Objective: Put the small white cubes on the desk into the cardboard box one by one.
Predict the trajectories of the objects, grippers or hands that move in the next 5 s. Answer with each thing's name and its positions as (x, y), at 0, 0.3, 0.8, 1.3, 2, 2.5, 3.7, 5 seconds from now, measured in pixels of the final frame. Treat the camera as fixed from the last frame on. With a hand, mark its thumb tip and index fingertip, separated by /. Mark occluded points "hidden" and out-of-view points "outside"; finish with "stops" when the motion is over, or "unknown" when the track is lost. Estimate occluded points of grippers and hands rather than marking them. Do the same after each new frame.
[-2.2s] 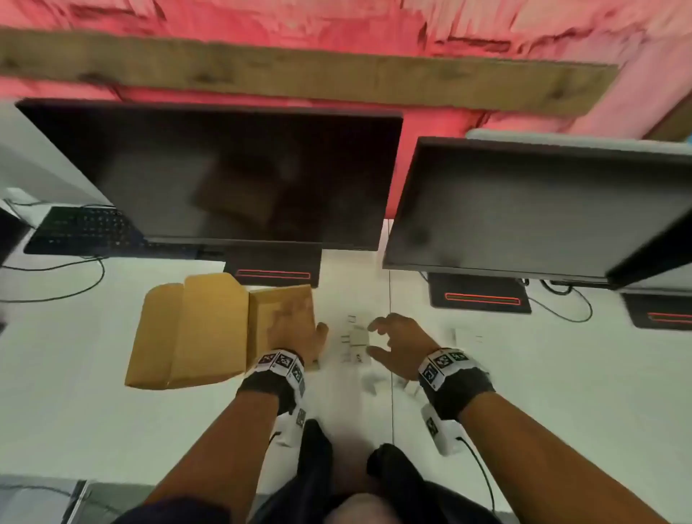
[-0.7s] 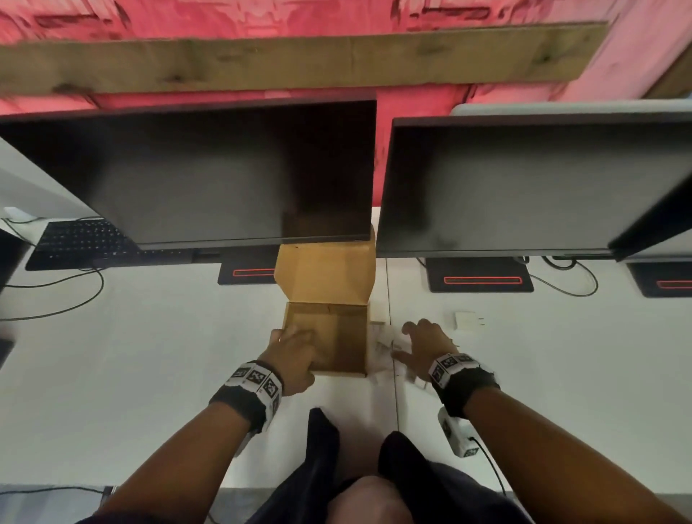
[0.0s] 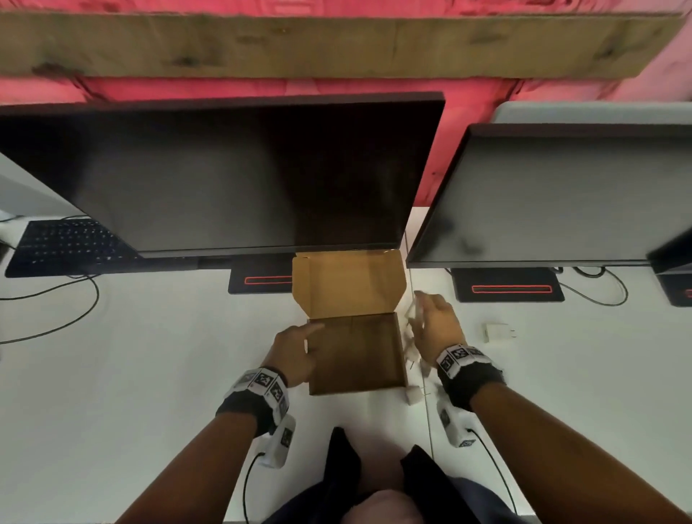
white charger cube: hidden (380, 337) (355, 352) (333, 366) (328, 366) (329, 366) (328, 368) hidden
white charger cube: (498, 333) (498, 333) (498, 333) (498, 333) (464, 331) (435, 329) (329, 343) (333, 347)
left hand: (314, 351)/(324, 323) (321, 350)/(329, 321) (320, 352)/(329, 332) (319, 349)/(330, 330) (328, 368)/(327, 329) (328, 367)/(326, 332) (332, 366)/(327, 331) (332, 362)/(335, 338)
right hand: (413, 319)/(416, 294) (374, 350)/(381, 325) (341, 366)/(347, 371) (327, 371)/(327, 355) (469, 329)/(478, 317) (426, 334)/(431, 311) (341, 354)/(332, 347) (337, 365)/(329, 347)

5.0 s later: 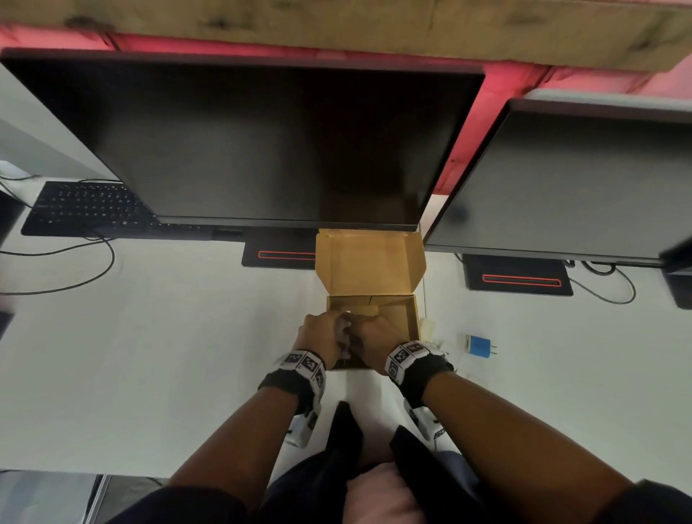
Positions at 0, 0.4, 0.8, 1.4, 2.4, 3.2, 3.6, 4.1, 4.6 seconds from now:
white charger cube: (447, 355) (447, 355) (450, 340) (357, 342) (360, 354) stops
white charger cube: (427, 328) (427, 328) (427, 328) (427, 328) (427, 328) (424, 312) (428, 303) (351, 315) (353, 311)
left hand: (343, 337)/(347, 315) (343, 344)/(340, 311) (341, 345)/(332, 309) (338, 342)/(332, 313) (361, 351)/(338, 314) (360, 354)/(338, 314) (361, 355)/(340, 314) (364, 352)/(336, 312) (361, 351)/(349, 311)
right hand: (348, 341)/(340, 324) (431, 321)/(432, 307) (436, 350)/(449, 327) (351, 342)/(359, 328) (380, 329)/(378, 326) (414, 323)/(415, 301) (421, 316)/(428, 291) (352, 334)/(355, 326) (369, 317)/(358, 312)

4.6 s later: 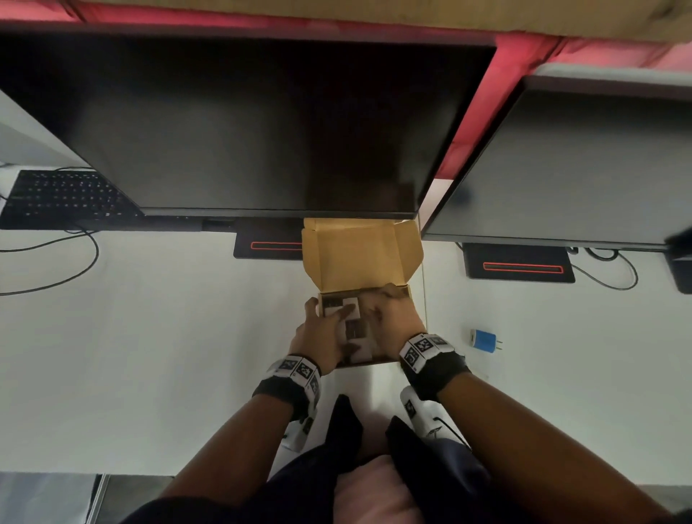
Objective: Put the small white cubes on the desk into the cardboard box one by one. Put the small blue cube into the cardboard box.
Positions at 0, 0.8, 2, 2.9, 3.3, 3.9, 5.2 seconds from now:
white charger cube: hidden (452, 345) (367, 306) stops
white charger cube: (419, 368) (419, 368) hidden (421, 370) (437, 313) (375, 345) (376, 351)
blue charger cube: (484, 340) (484, 340) (484, 340) (484, 340) (484, 340) (484, 340) (467, 341)
right hand: (367, 310)/(356, 305) (443, 356)/(451, 333) (374, 333)/(358, 319) (411, 383)/(419, 349) (426, 327)/(432, 302) (392, 342)/(385, 348) (465, 356)/(463, 335)

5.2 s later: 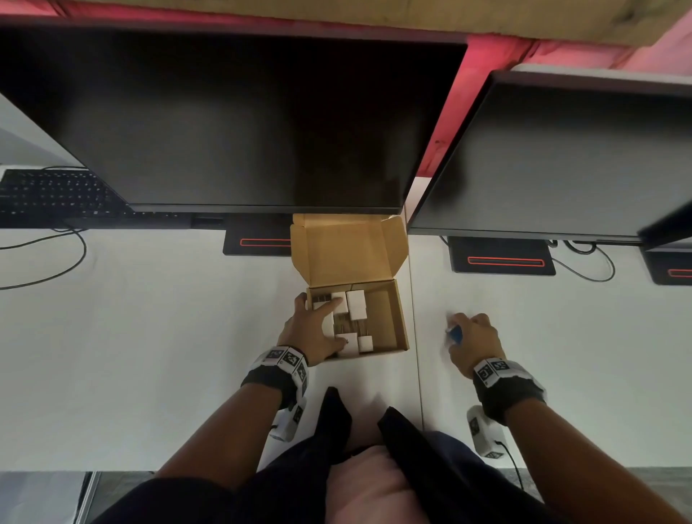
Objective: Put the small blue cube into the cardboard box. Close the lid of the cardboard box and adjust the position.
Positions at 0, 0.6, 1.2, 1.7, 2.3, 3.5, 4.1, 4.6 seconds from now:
brown cardboard box: (353, 285) (351, 285) (354, 286) (351, 313) (358, 330) (357, 350) (372, 326) (389, 295)
white charger cube: (347, 345) (347, 346) (348, 368) (348, 368) (348, 368) hidden hidden hidden
white charger cube: (339, 301) (339, 303) (341, 337) (341, 337) (341, 337) hidden hidden hidden
blue charger cube: (455, 334) (415, 334) (377, 333) (377, 333) (377, 333) hidden hidden hidden
left hand: (347, 340)/(338, 299) (348, 342)/(336, 301) (315, 296)/(300, 284) (291, 268)/(308, 280) (277, 279)/(302, 294) (325, 340)/(309, 371) (340, 327)/(329, 352) (360, 308)/(364, 283)
right hand: (453, 348)/(450, 328) (376, 312)/(372, 308) (396, 274)/(407, 274) (417, 260)/(396, 277) (427, 280)/(410, 306) (385, 371)/(396, 373) (404, 356)/(417, 361) (421, 329)/(426, 297)

